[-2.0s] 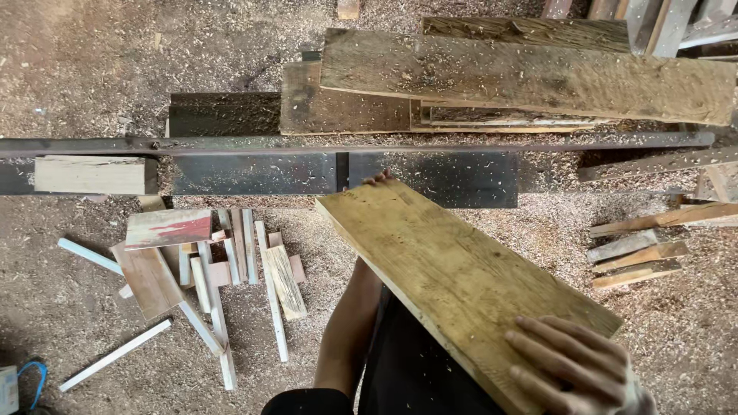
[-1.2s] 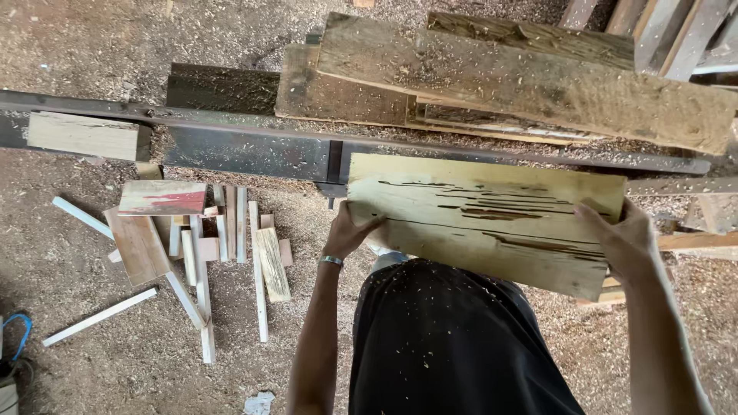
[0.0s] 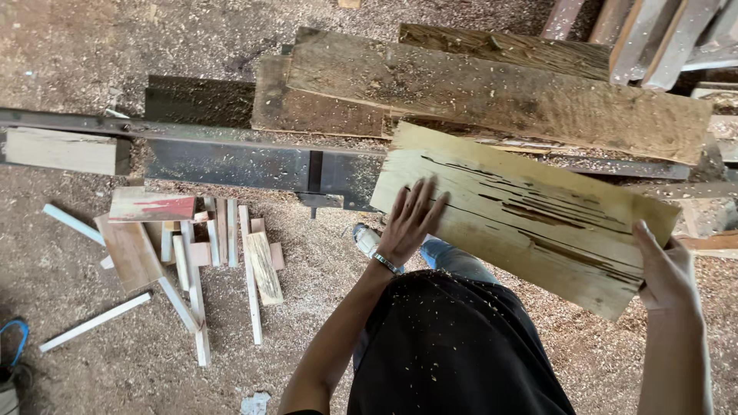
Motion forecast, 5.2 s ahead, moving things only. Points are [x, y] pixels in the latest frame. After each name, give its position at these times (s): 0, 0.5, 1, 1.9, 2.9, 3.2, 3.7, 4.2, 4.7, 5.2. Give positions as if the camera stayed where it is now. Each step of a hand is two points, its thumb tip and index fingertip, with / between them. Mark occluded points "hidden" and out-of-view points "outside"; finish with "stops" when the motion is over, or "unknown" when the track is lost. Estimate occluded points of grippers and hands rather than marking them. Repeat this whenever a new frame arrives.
pale wooden board with dark cracks: [517, 213] [457, 264] [424, 260] [416, 194] [392, 191] [372, 188] [364, 186] [361, 186] [359, 185] [353, 180]
left hand: [425, 214]/[445, 193] [387, 271]/[409, 255] [371, 279]/[389, 267] [403, 226]/[386, 189] [377, 192]/[365, 177] [354, 189]/[346, 171] [347, 185]/[336, 170] [345, 185]/[333, 170] [344, 183]/[330, 168] [360, 183]/[327, 164]
right hand: [634, 225]/[634, 229] [541, 263]/[549, 274] [496, 252]/[509, 258] [480, 201]/[506, 179] [446, 239]/[438, 193] [430, 236]/[417, 192] [420, 235]/[407, 190] [418, 234]/[405, 190] [415, 233]/[403, 189] [412, 233]/[399, 187]

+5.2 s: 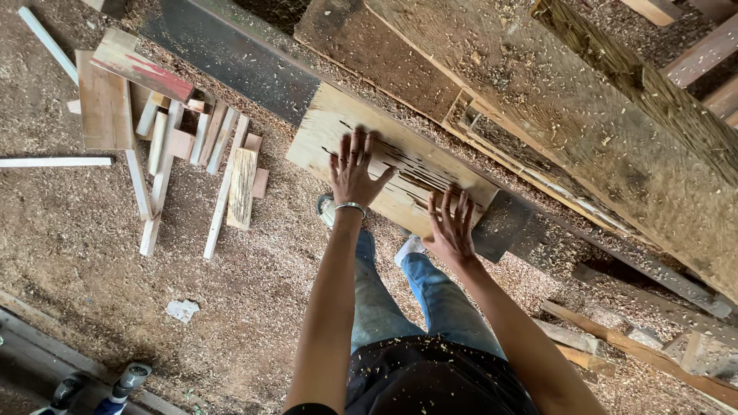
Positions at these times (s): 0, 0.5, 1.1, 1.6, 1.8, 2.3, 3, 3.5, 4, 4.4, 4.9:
pale wooden board with dark cracks: [390, 163] [383, 160] [374, 154] [371, 154] [368, 147] [353, 136] [327, 118] [316, 109] [304, 104] [295, 97] [286, 99]
left hand: [397, 171]/[370, 131] [395, 176]/[361, 127] [386, 164]/[354, 120] [381, 161]/[349, 114] [376, 156]/[344, 108] [363, 145]/[333, 98] [338, 125]/[307, 80] [325, 118]/[294, 71] [311, 112]/[281, 66] [303, 108]/[272, 60] [293, 106]/[261, 58]
right hand: [422, 245]/[435, 194] [414, 242]/[427, 189] [402, 230]/[418, 183] [441, 235]/[445, 225] [426, 227]/[443, 197] [407, 198]/[432, 163] [379, 189]/[407, 145] [364, 180]/[393, 136] [349, 173]/[379, 130] [337, 167]/[371, 123] [328, 165]/[360, 119]

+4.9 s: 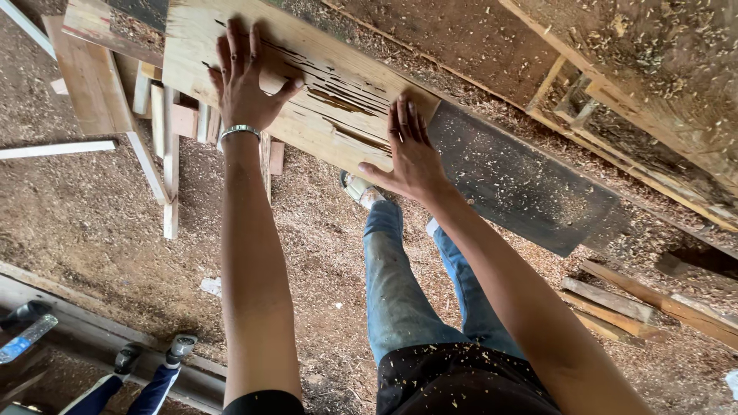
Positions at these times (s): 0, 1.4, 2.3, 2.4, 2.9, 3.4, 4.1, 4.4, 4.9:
pale wooden board with dark cracks: [295, 83] [275, 67] [257, 60] [253, 60] [250, 176] [565, 309] [544, 286] [517, 289] [557, 295]
left hand: [304, 87]/[252, 23] [283, 74]/[228, 8] [253, 118]/[246, 128] [259, 121]/[266, 131] [245, 173]/[250, 175] [464, 298]/[461, 256] [462, 307]/[491, 313] [478, 340]/[496, 344] [531, 307]/[557, 309]
right hand: [359, 168]/[397, 102] [307, 144]/[357, 77] [336, 206]/[342, 162] [364, 245]/[365, 209] [409, 324]/[434, 265] outside/[704, 297] [702, 317]/[657, 310] [644, 298]/[607, 302] [690, 321]/[627, 300]

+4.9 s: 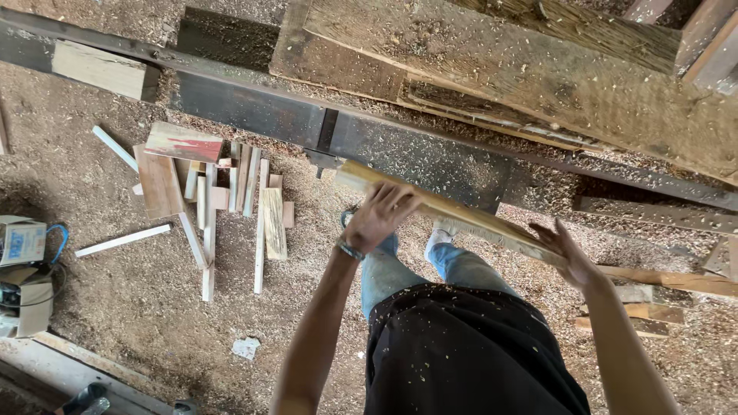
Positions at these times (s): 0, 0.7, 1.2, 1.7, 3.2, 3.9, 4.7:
pale wooden board with dark cracks: [450, 212] [455, 178] [446, 178] [443, 205] [430, 168] [422, 168] [412, 164]
left hand: [415, 207]/[421, 195] [425, 174]/[428, 157] [421, 174]/[418, 160] [408, 223]/[409, 206] [440, 199]/[436, 197] [372, 183]/[385, 202] [365, 176]/[374, 199]
right hand: [563, 220]/[533, 230] [538, 211]/[550, 199] [491, 208]/[504, 183] [479, 228]/[462, 209] [488, 218]/[467, 194] [470, 229]/[455, 189] [464, 225]/[446, 186]

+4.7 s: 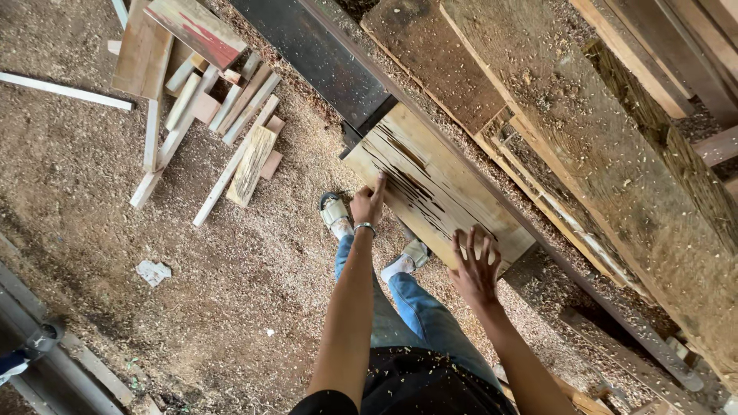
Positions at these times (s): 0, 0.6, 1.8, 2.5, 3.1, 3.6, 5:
pale wooden board with dark cracks: [436, 190] [429, 180] [418, 167] [406, 152] [400, 141] [393, 131] [361, 112]
left hand: [384, 176]/[377, 200] [375, 167]/[371, 185] [363, 155]/[361, 178] [352, 140]/[347, 165] [346, 130]/[343, 156] [341, 122]/[340, 147] [316, 84]/[312, 66]
right hand: [450, 273]/[458, 231] [440, 264]/[450, 223] [431, 250]/[440, 210] [417, 236]/[427, 195] [410, 228]/[422, 183] [401, 218]/[417, 174] [371, 198]/[387, 154]

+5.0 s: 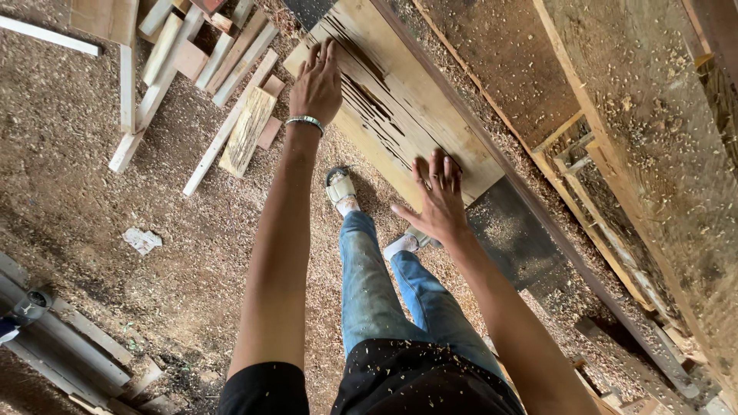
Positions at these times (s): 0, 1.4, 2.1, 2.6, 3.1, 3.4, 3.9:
pale wooden board with dark cracks: [390, 106] [392, 90] [385, 75] [371, 62] [360, 53] [357, 45] [366, 50]
left hand: [335, 66]/[331, 40] [370, 69]/[322, 13] [364, 40]/outside [348, 20]/outside [334, 6]/outside outside outside
right hand: [395, 210]/[417, 159] [405, 191]/[428, 147] [406, 184]/[450, 141] [394, 173]/[438, 128] [380, 161]/[426, 115] [367, 144]/[412, 103] [360, 129]/[410, 88]

